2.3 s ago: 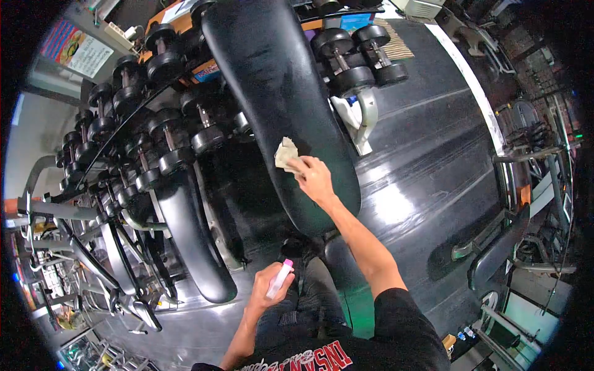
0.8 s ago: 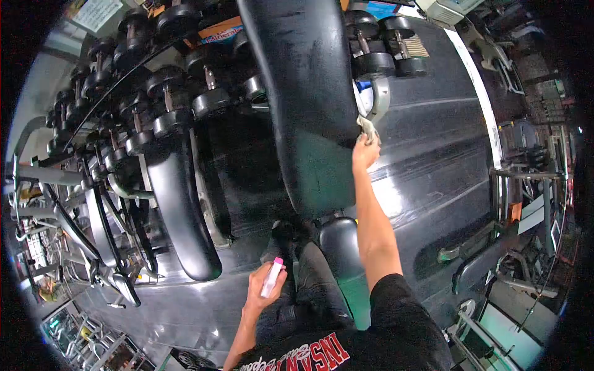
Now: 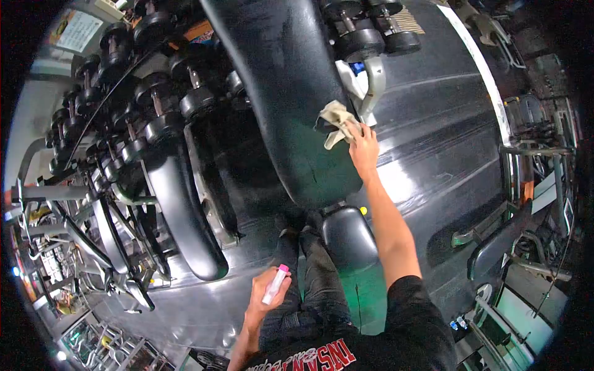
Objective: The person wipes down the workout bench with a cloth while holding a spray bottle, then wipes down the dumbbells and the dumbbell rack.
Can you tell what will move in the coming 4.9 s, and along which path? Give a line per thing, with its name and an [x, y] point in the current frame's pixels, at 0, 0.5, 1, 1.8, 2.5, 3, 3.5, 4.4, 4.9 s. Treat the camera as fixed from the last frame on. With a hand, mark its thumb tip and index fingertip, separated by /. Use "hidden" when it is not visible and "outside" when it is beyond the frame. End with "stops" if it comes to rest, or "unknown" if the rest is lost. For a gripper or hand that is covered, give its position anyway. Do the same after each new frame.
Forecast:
beige cleaning cloth: [337, 122] [300, 129] [360, 129] [363, 136] [334, 151] [291, 161] [342, 160] [246, 132] [281, 187]
spray bottle with pink nozzle: [276, 284] [253, 277] [265, 271] [272, 288] [277, 292] [274, 293] [271, 293] [269, 298] [261, 295]
left hand: [288, 279]/[286, 274] [267, 272]/[266, 267] [273, 271]/[273, 265] [282, 288]/[282, 283] [284, 290]/[286, 284] [283, 291]/[283, 285] [281, 292]/[280, 287] [279, 296]/[277, 291] [271, 291]/[270, 287]
right hand: [348, 139]/[342, 127] [294, 155]/[297, 141] [360, 143]/[362, 131] [354, 149]/[355, 141] [351, 162]/[341, 154] [292, 184]/[288, 169] [352, 167]/[348, 159] [265, 154]/[257, 142] [287, 201]/[287, 196]

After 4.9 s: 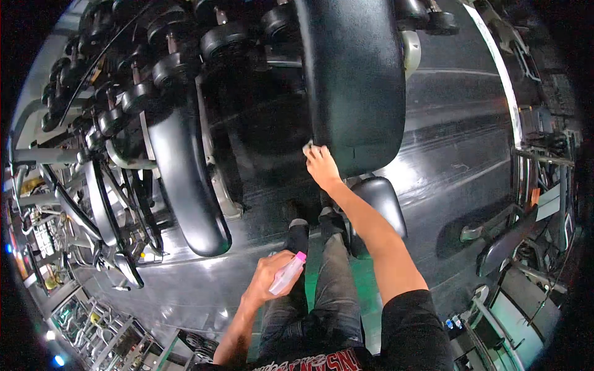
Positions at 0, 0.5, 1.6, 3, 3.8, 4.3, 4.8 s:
beige cleaning cloth: [308, 147] [335, 182] [391, 162] [426, 114] [424, 113] [374, 170] [382, 96]
spray bottle with pink nozzle: [288, 274] [296, 267] [304, 253] [286, 253] [302, 254] [316, 256] [307, 255]
left hand: [300, 269]/[300, 263] [308, 264]/[309, 257] [315, 248]/[315, 243] [299, 248]/[300, 243] [316, 248]/[318, 244] [331, 247]/[332, 243] [324, 249]/[325, 246]
right hand: [314, 163]/[314, 158] [344, 188]/[343, 185] [401, 163]/[399, 161] [422, 121]/[425, 116] [423, 123]/[425, 119] [381, 178]/[381, 167] [387, 121]/[392, 108]

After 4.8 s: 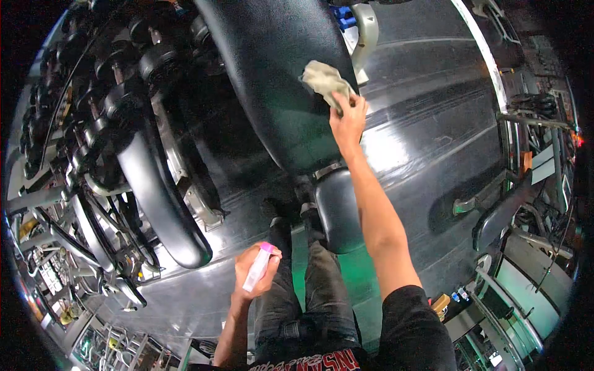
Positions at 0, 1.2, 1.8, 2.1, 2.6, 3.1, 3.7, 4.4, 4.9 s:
beige cleaning cloth: [326, 82] [318, 166] [302, 127] [298, 179] [288, 129] [296, 169] [279, 150] [286, 202] [353, 252]
spray bottle with pink nozzle: [257, 267] [241, 275] [241, 279] [238, 278] [235, 277] [228, 278] [228, 276] [229, 313] [277, 345]
left hand: [275, 260]/[275, 256] [255, 267]/[255, 264] [257, 272]/[256, 268] [256, 271]/[255, 268] [252, 270]/[252, 268] [246, 270]/[246, 268] [246, 271]/[247, 269] [246, 314]/[245, 308] [297, 350]/[291, 339]
right hand: [336, 108]/[338, 93] [325, 177]/[325, 167] [307, 153]/[303, 135] [306, 181]/[305, 177] [291, 146]/[294, 137] [308, 168]/[306, 165] [292, 171]/[285, 160] [297, 207]/[296, 195] [364, 264]/[364, 248]

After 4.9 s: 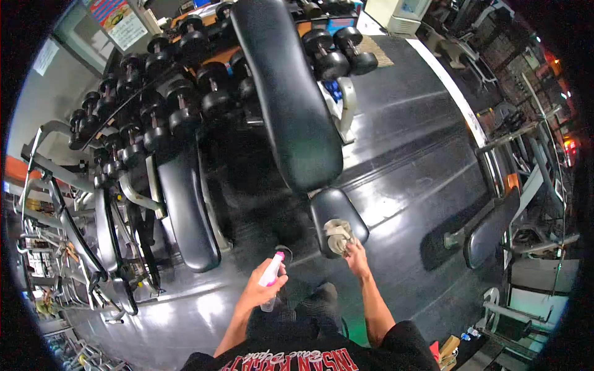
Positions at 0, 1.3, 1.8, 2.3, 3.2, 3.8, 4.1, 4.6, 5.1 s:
beige cleaning cloth: [338, 236] [416, 291] [414, 287] [415, 286] [388, 245] [322, 196] [330, 191] [315, 199] [313, 197]
spray bottle with pink nozzle: [271, 272] [326, 300] [319, 304] [337, 300] [313, 265] [302, 259] [315, 254] [301, 254] [311, 254]
left hand: [288, 280]/[283, 267] [338, 298]/[331, 296] [330, 301]/[323, 299] [346, 298]/[339, 295] [323, 268]/[321, 264] [310, 255]/[308, 254] [321, 250]/[320, 248] [308, 250]/[308, 246] [317, 251]/[317, 247]
right hand: [347, 244]/[346, 234] [421, 297]/[421, 287] [421, 292]/[418, 285] [422, 290]/[419, 283] [400, 244]/[392, 235] [330, 206]/[325, 201] [336, 199]/[332, 195] [327, 199]/[323, 198] [316, 200]/[313, 197]

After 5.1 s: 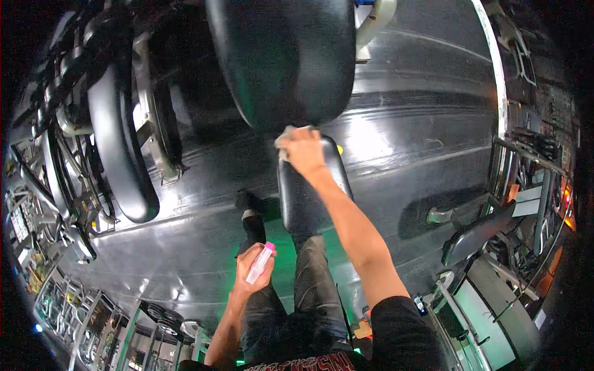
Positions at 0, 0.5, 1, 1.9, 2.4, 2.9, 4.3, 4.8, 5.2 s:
beige cleaning cloth: [286, 141] [319, 138] [357, 210] [272, 186] [289, 143] [328, 147] [345, 164] [275, 201] [339, 181]
spray bottle with pink nozzle: [261, 263] [263, 267] [256, 270] [216, 279] [219, 286] [226, 289] [236, 305] [245, 304] [251, 305]
left hand: [270, 258]/[271, 253] [273, 263]/[275, 259] [267, 268]/[270, 264] [227, 275]/[228, 272] [229, 282]/[230, 278] [235, 285]/[237, 280] [248, 297]/[250, 293] [258, 296]/[260, 292] [262, 298]/[265, 295]
right hand: [290, 148]/[285, 142] [329, 139]/[323, 132] [354, 210]/[350, 203] [275, 182]/[277, 177] [305, 155]/[310, 142] [320, 159]/[330, 144] [344, 181]/[348, 172] [291, 208]/[283, 198] [335, 195]/[343, 179]

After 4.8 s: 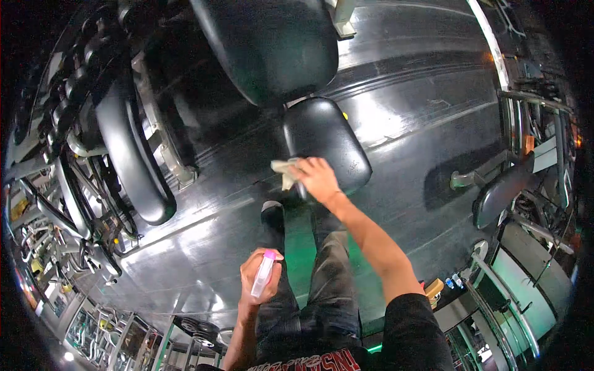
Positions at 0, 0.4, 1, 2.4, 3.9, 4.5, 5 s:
beige cleaning cloth: [287, 171] [347, 140] [371, 146] [308, 191] [366, 177] [305, 240] [418, 278]
spray bottle with pink nozzle: [263, 275] [269, 276] [295, 268] [259, 292] [277, 294] [279, 326] outside
left hand: [277, 265]/[278, 258] [282, 267]/[284, 262] [309, 262]/[309, 256] [269, 288]/[271, 285] [289, 290]/[292, 287] [291, 324]/[294, 318] outside
right hand: [304, 175]/[294, 166] [347, 156]/[351, 137] [370, 161]/[367, 150] [334, 195]/[324, 186] [359, 188]/[367, 179] [320, 239]/[312, 230] [429, 281]/[422, 269]

